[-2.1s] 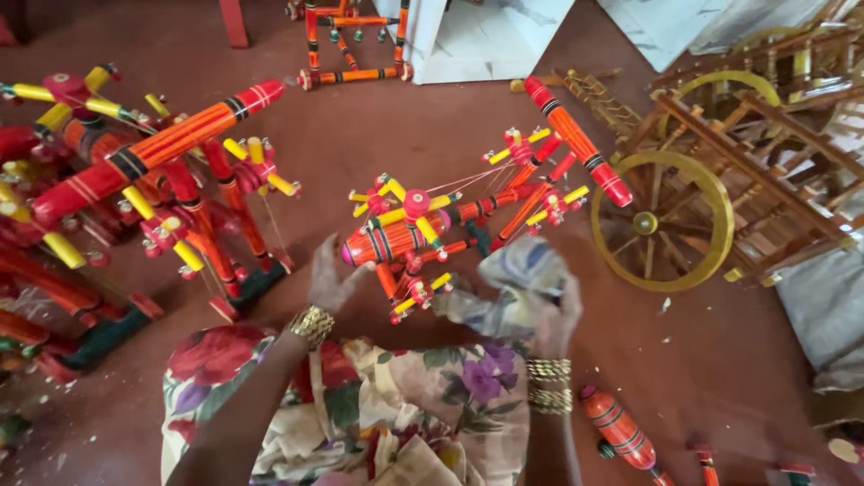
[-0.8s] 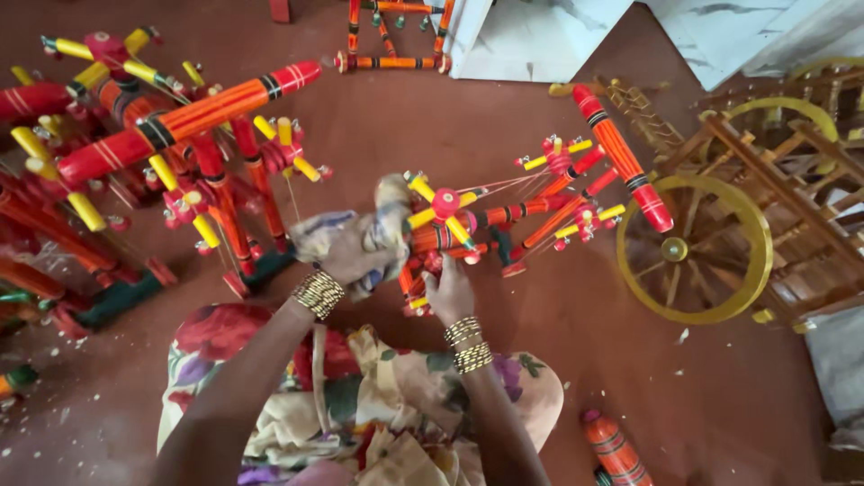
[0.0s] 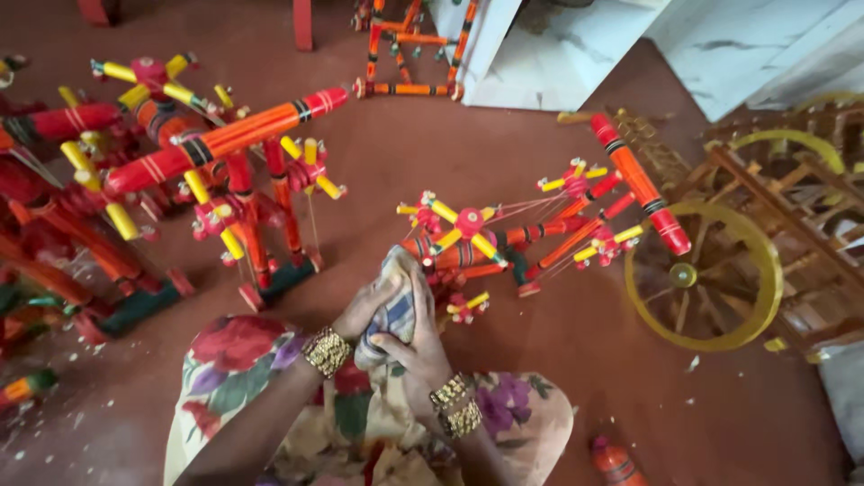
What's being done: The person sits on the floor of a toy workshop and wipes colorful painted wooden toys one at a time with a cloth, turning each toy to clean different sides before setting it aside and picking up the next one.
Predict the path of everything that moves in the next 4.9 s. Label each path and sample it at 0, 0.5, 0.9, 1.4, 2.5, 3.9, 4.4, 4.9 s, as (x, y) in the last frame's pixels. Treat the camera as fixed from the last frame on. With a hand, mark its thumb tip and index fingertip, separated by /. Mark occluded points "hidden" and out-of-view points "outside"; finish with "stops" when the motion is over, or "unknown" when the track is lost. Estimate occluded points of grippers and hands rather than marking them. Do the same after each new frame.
blue and cream checked cloth: (391, 308) (438, 281) (467, 296) (516, 326) (465, 337) (522, 298) (531, 277) (546, 340)
red-orange wooden helicopter walker toy: (513, 236) (509, 241) (513, 241) (514, 238) (461, 219) (498, 213) (472, 202) (453, 228)
left hand: (399, 283)/(409, 289) (425, 284)/(428, 235) (424, 287)/(428, 235) (431, 281)/(429, 229) (440, 297)/(408, 255) (455, 318)/(458, 298) (438, 289)/(451, 287) (426, 136)/(412, 111)
right hand: (386, 325)/(416, 274) (438, 306)/(428, 262) (474, 304)/(471, 280) (524, 310)/(531, 294) (474, 323)/(479, 313) (461, 304)/(519, 282) (487, 307)/(530, 262) (545, 317)/(552, 289)

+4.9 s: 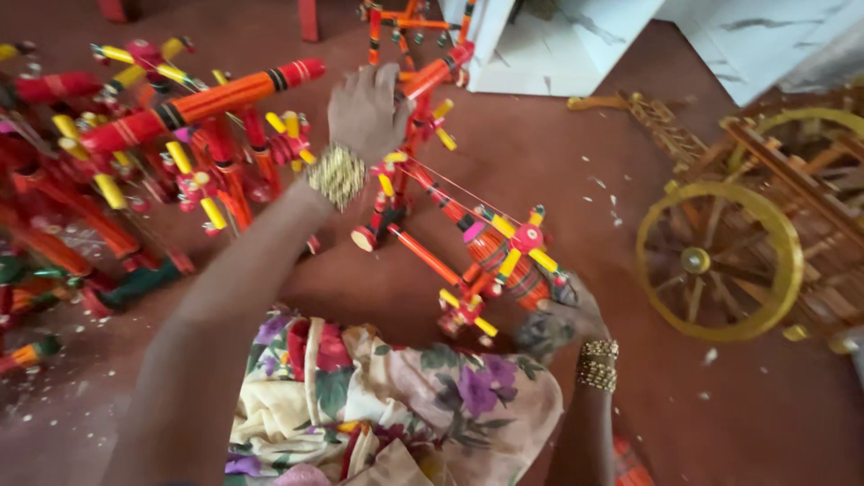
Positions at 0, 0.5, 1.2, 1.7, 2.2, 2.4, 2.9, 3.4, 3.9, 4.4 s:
blue and cream checked cloth: (545, 325) (541, 248) (476, 250) (434, 219) (447, 268) (442, 263) (423, 265) (424, 309) (569, 319) (535, 311)
red-orange wooden helicopter walker toy: (452, 212) (463, 220) (439, 197) (459, 219) (465, 222) (461, 221) (450, 212) (461, 220) stops
left hand: (408, 107)/(393, 83) (427, 131)/(408, 108) (439, 130)/(423, 113) (434, 143)/(417, 118) (450, 138)/(438, 124) (442, 140)/(430, 123) (429, 136)/(411, 113) (432, 129)/(419, 103) (480, 251)/(496, 227) (483, 278)/(497, 237)
right hand: (545, 302)/(553, 274) (536, 250)/(557, 222) (473, 296)/(476, 267) (419, 209)/(432, 190) (441, 294)/(455, 262) (439, 264)/(457, 237) (401, 268)/(415, 247) (394, 319)/(414, 306) (558, 337)/(600, 309) (525, 335)/(533, 296)

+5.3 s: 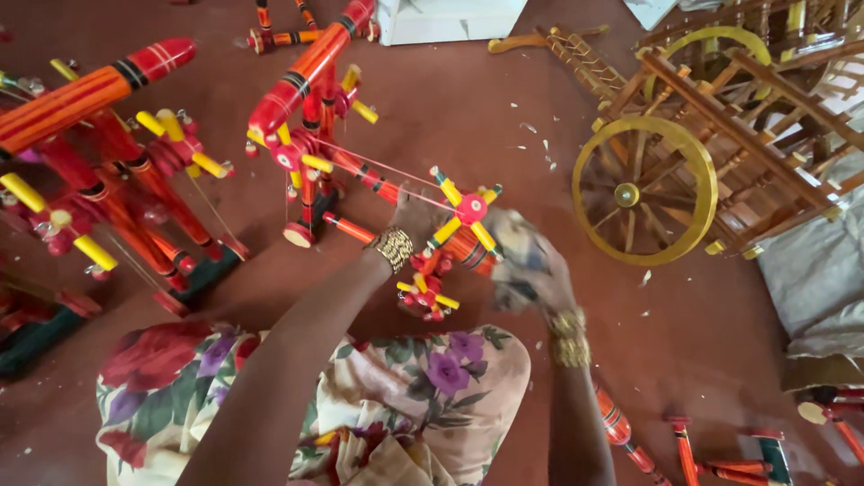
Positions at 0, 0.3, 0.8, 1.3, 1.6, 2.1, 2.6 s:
blue and cream checked cloth: (514, 257) (498, 239) (497, 282) (440, 289) (441, 296) (462, 290) (569, 269)
red-orange wooden helicopter walker toy: (387, 190) (380, 188) (368, 183) (367, 184) (366, 186) (367, 182) (371, 180)
left hand: (439, 229)/(457, 204) (423, 242)/(445, 203) (409, 233)/(429, 194) (414, 234)/(430, 193) (419, 242)/(429, 200) (413, 231)/(424, 191) (371, 262)/(373, 248)
right hand: (516, 274)/(518, 238) (481, 218)/(462, 197) (492, 296)/(493, 268) (432, 260)/(430, 239) (423, 262)/(418, 242) (452, 282)/(448, 262) (588, 261)/(598, 238)

